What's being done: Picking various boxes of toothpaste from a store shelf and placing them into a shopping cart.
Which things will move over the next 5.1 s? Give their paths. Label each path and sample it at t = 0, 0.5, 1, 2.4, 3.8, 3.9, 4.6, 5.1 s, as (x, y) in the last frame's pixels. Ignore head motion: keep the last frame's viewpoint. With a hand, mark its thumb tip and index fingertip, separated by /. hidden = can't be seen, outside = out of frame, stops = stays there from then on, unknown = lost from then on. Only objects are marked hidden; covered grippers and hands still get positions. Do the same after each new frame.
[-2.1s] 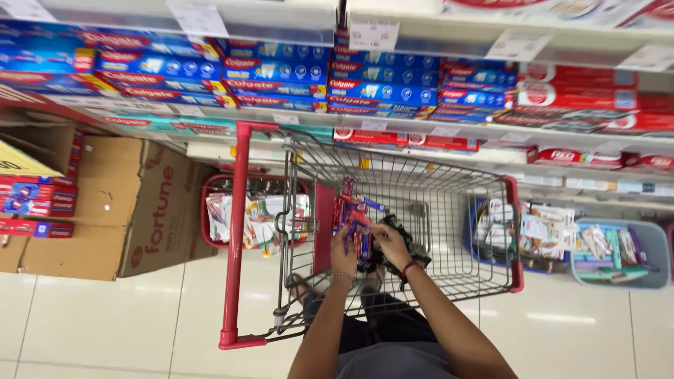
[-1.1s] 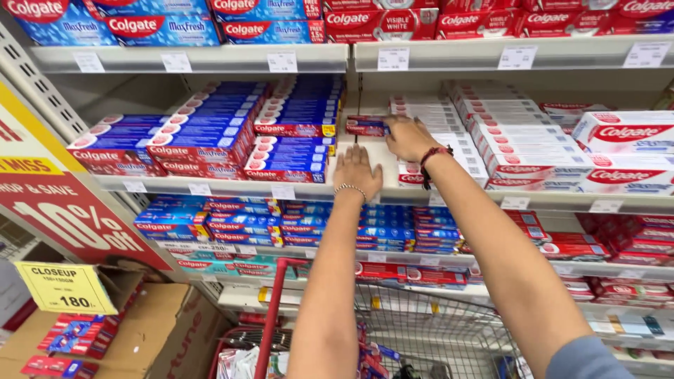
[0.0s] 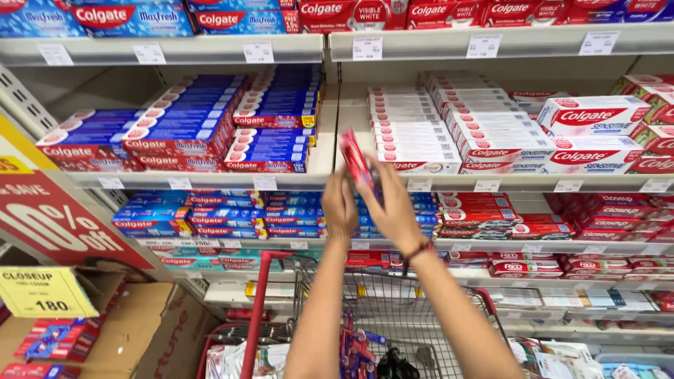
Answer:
black patterned cloth: (396, 365) (396, 365) (396, 365) (369, 354) (347, 154) (348, 149) (350, 125) (355, 111)
small red and blue toothpaste boxes: (356, 161) (377, 344) (381, 378) hidden hidden hidden hidden hidden
left hand: (347, 179)/(342, 160) (373, 354)/(366, 349) outside outside/(368, 362) (336, 159)/(313, 132) (339, 158)/(313, 130) (327, 130)/(316, 102) (326, 129)/(316, 101)
right hand: (359, 184)/(368, 154) (384, 351)/(388, 344) outside (392, 341)/(392, 339) (339, 168)/(337, 150) (337, 161)/(334, 141) (343, 120)/(343, 111) (343, 102)/(352, 88)

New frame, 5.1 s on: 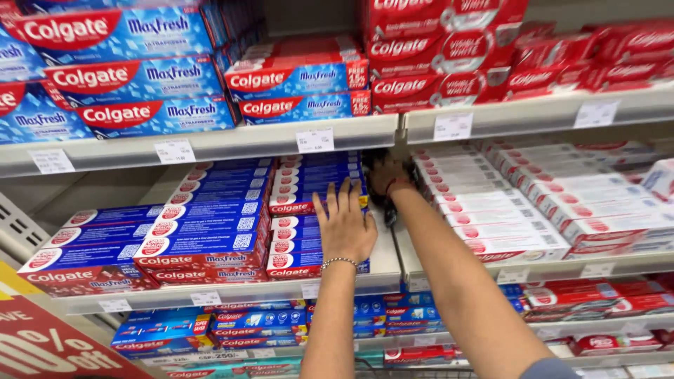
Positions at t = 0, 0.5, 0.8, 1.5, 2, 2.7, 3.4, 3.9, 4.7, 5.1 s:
black patterned cloth: (381, 179) (395, 225) (414, 274) outside outside outside stops
white Colgate Total box: (518, 255) (518, 255) (518, 255) (518, 255) (518, 255) (518, 255) (499, 264) stops
left hand: (370, 215)/(354, 182) (367, 216)/(354, 186) (394, 248)/(408, 220) outside outside (478, 287)/(451, 249) (482, 277)/(453, 256) (471, 281)/(455, 261) stops
right hand: (369, 171)/(376, 155) (385, 233)/(388, 204) (403, 271)/(395, 246) outside outside (552, 317)/(554, 278) (569, 281)/(540, 256) (596, 305)/(595, 265) (580, 304)/(585, 266) (579, 306)/(585, 265)

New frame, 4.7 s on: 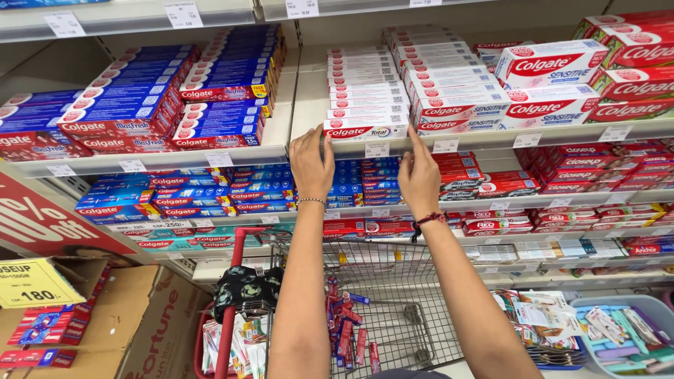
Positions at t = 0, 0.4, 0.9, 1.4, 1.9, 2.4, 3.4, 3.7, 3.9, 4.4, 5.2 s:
white Colgate Total box: (365, 132) (366, 129) (330, 200) (342, 229) (337, 231) (391, 342) (404, 289) (403, 291) (402, 288) (400, 289) (387, 301)
white Colgate Total box: (366, 116) (366, 116) (366, 116) (364, 122) (355, 182) (400, 330) (414, 288) (412, 287) (411, 285) (408, 286) (398, 300)
left hand: (328, 136)/(321, 125) (329, 134)/(321, 125) (299, 197)/(292, 186) (312, 217)/(322, 215) (319, 225)/(319, 215) (395, 347)/(392, 347) (393, 324)/(393, 310) (382, 346)/(384, 338) (382, 334)/(381, 325) (382, 302)/(379, 298) (372, 274)/(374, 256)
right hand: (408, 154)/(412, 124) (404, 155)/(412, 123) (362, 196)/(367, 177) (370, 135)/(364, 105) (362, 196)/(371, 176) (398, 331)/(401, 330) (412, 298)/(417, 298) (405, 295)/(421, 287) (406, 300)/(419, 285) (402, 309)/(414, 283) (391, 276)/(383, 264)

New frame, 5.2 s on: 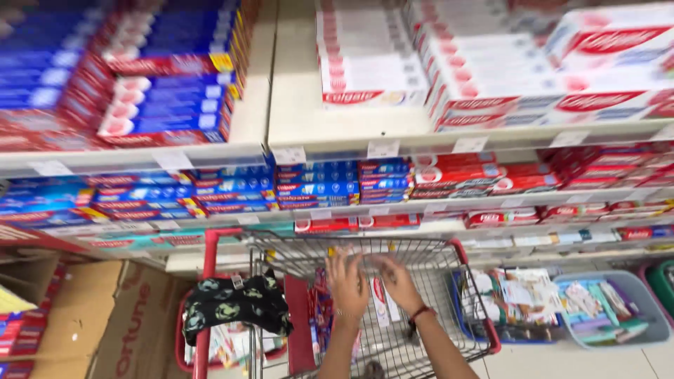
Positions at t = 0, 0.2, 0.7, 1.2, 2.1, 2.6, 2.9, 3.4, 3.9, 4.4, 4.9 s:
pair of white Colgate Total boxes: (374, 91) (374, 91) (375, 66) (366, 73) (360, 281) (375, 290) (379, 273) (377, 282) stops
bunch of white Colgate Total boxes: (369, 58) (369, 58) (369, 58) (369, 58) (369, 58) (369, 58) (369, 58) (369, 58) (369, 58) (369, 58) (373, 96)
left hand: (362, 272)/(364, 251) (350, 218)/(355, 195) (356, 90)/(318, 43) (356, 102)/(323, 53) (358, 286)/(357, 281) (381, 324)/(367, 314) (381, 304)/(376, 284) (371, 306)/(370, 292) (352, 214)/(354, 188) (348, 99)/(313, 50) (330, 95)/(331, 71)
right hand: (383, 272)/(373, 258) (395, 209)/(380, 195) (381, 88)/(390, 45) (373, 98)/(380, 52) (366, 293)/(367, 283) (381, 319)/(389, 308) (387, 304)/(386, 282) (387, 298)/(379, 286) (386, 206)/(375, 191) (360, 103)/(377, 59) (358, 106)/(369, 76)

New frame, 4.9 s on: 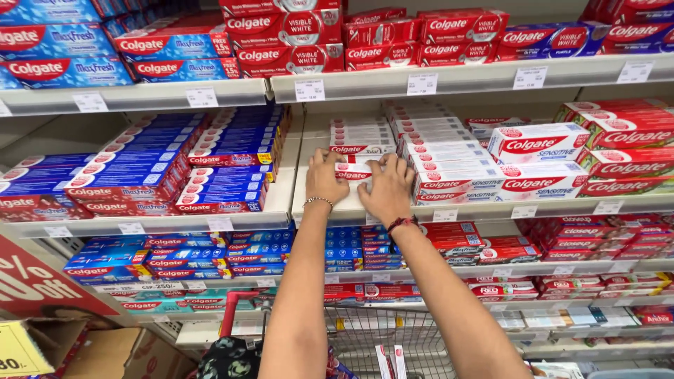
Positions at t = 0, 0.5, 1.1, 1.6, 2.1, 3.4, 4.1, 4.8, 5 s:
bunch of white Colgate Total boxes: (360, 168) (361, 174) (360, 178) (358, 172) (362, 221) (395, 361) (380, 370) stops
left hand: (340, 180)/(341, 162) (342, 169)/(341, 161) (338, 176)/(342, 163) (333, 167)/(333, 169) (342, 243)/(343, 222) outside/(394, 378) outside/(380, 364) (357, 190)/(336, 164) (363, 177)/(327, 150)
right hand: (362, 186)/(370, 164) (361, 187)/(370, 168) (362, 190)/(366, 175) (363, 191)/(367, 175) (370, 242)/(376, 222) (404, 378)/(398, 361) (411, 357)/(405, 340) (379, 184)/(380, 159) (373, 174)/(383, 146)

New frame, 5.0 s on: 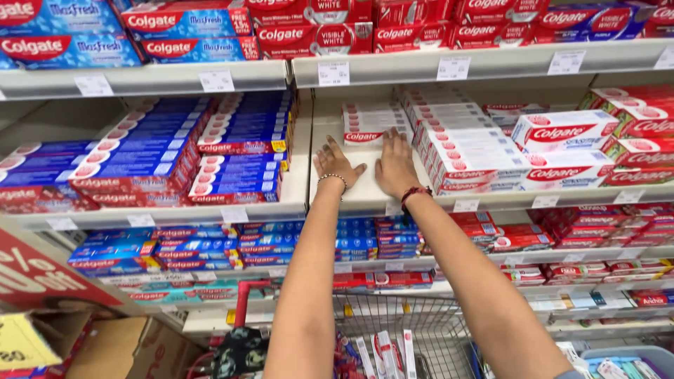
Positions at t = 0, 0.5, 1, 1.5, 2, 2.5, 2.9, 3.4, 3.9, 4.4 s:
pair of white Colgate Total boxes: (376, 133) (375, 141) (361, 149) (384, 183) (399, 345) (394, 375) (398, 361) (392, 376) (392, 376) hidden
left hand: (365, 164)/(326, 134) (365, 165)/(345, 125) (369, 170)/(350, 145) (383, 214)/(356, 189) (393, 366)/(385, 354) outside outside (382, 372)/(383, 357) (377, 218)/(380, 205) (337, 147)/(320, 127)
right hand: (378, 161)/(389, 130) (374, 166)/(391, 133) (374, 158)/(379, 132) (383, 193)/(394, 189) (400, 362)/(411, 347) outside outside/(404, 373) (404, 350)/(397, 341) (395, 216)/(383, 199) (361, 162)/(363, 131)

